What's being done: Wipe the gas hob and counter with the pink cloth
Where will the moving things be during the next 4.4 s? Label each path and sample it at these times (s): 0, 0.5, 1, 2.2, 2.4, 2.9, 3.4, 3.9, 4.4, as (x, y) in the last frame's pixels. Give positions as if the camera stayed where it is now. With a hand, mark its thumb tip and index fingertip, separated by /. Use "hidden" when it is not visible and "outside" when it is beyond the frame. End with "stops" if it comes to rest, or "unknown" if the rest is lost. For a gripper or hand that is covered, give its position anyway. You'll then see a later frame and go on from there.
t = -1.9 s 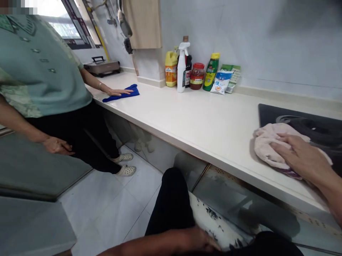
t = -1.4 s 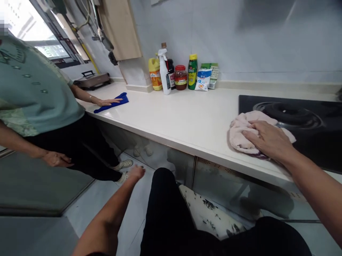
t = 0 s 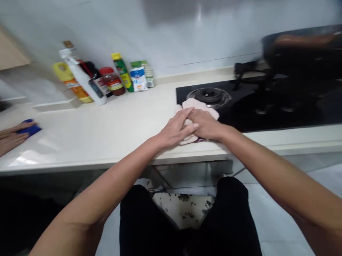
pink cloth: (194, 119) (216, 119) (226, 118) (229, 119) (229, 119) (229, 120) (227, 118) (216, 127) (241, 123)
left hand: (198, 130)/(197, 118) (211, 138)/(209, 117) (221, 135)/(220, 116) (226, 135)/(219, 116) (225, 136)/(219, 116) (225, 136)/(219, 115) (222, 135)/(218, 117) (202, 130)/(193, 108) (173, 108)/(172, 108)
right hand: (182, 128)/(180, 117) (228, 142)/(219, 127) (262, 155)/(253, 139) stops

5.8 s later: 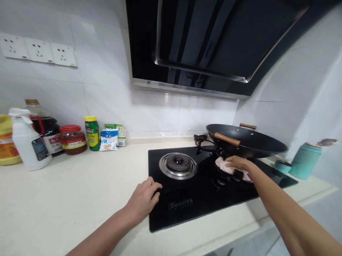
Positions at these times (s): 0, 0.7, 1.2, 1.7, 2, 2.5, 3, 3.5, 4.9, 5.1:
pink cloth: (230, 167) (211, 166) (164, 202) (204, 184) (238, 195) (274, 178) (283, 184) (215, 215) (150, 233) outside
left hand: (156, 192)/(162, 189) (156, 195)/(162, 190) (151, 182)/(154, 177) (151, 186)/(152, 185) (153, 189)/(154, 189) (155, 188)/(154, 188) (156, 190)/(156, 188) (155, 192)/(157, 189) (145, 181)/(147, 181) (143, 180)/(143, 182)
right hand: (225, 164)/(224, 165) (201, 164)/(202, 162) (152, 218)/(154, 208) (201, 190)/(201, 185) (239, 202)/(236, 194) (272, 176)/(273, 173) (280, 183)/(285, 187) (209, 221)/(215, 220) (139, 252)/(147, 221) outside

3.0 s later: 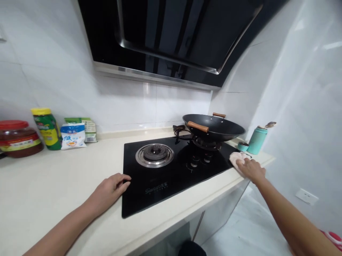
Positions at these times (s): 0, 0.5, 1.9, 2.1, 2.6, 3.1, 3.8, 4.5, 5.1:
pink cloth: (240, 161) (185, 194) (120, 223) outside (201, 186) (148, 210) (148, 204) (149, 206) (182, 197)
left hand: (129, 182)/(131, 181) (128, 185)/(131, 181) (115, 175)/(119, 176) (113, 174)/(115, 177) (119, 179)/(121, 179) (153, 197)/(155, 174) (165, 216)/(165, 186) (167, 220)/(164, 186) (214, 216)/(202, 186)
right hand: (239, 160)/(243, 163) (179, 200)/(185, 198) (107, 242)/(118, 212) outside/(76, 255) (204, 183)/(208, 181) (149, 196)/(147, 186) unknown

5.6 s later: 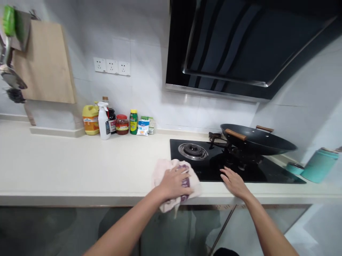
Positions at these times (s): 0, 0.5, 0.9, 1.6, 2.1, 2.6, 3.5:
pink cloth: (175, 183) (89, 183) (162, 190) (155, 174) (160, 150) (157, 141) (129, 192)
left hand: (193, 191)/(190, 175) (118, 173)/(116, 167) (183, 195)/(179, 182) (171, 171)/(169, 164) (172, 147)/(169, 146) (167, 139)/(165, 139) (144, 191)/(144, 180)
right hand: (222, 175)/(220, 170) (223, 177)/(222, 170) (223, 178)/(222, 170) (223, 179)/(222, 171) (223, 186)/(220, 174) (224, 182)/(223, 172) (222, 181)/(221, 173)

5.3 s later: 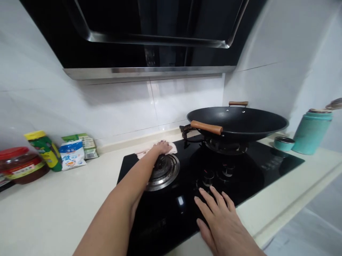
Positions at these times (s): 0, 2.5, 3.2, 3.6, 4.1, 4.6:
pink cloth: (159, 150) (154, 149) (180, 180) (132, 239) outside (95, 233)
left hand: (176, 145)/(174, 142) (167, 147)/(163, 145) (192, 178)/(187, 175) (148, 240)/(144, 231) (33, 241)/(23, 254) (60, 215)/(69, 209)
right hand: (195, 220)/(192, 200) (198, 219)/(194, 201) (204, 215)/(200, 198) (204, 215)/(202, 201) (202, 217)/(201, 202) (202, 219)/(202, 202)

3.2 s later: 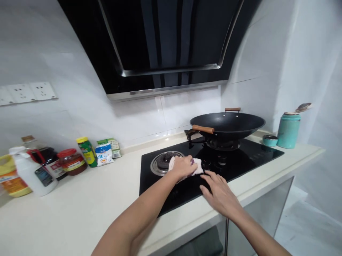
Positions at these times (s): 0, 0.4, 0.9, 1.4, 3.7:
pink cloth: (187, 167) (159, 197) (104, 214) (134, 197) hidden
left hand: (195, 165)/(192, 164) (168, 196)/(165, 194) (108, 192)/(103, 199) (115, 183)/(118, 182) unknown
right hand: (203, 185)/(201, 177) (204, 186)/(203, 180) (202, 189)/(202, 181) (203, 189)/(203, 182) (236, 169)/(238, 166)

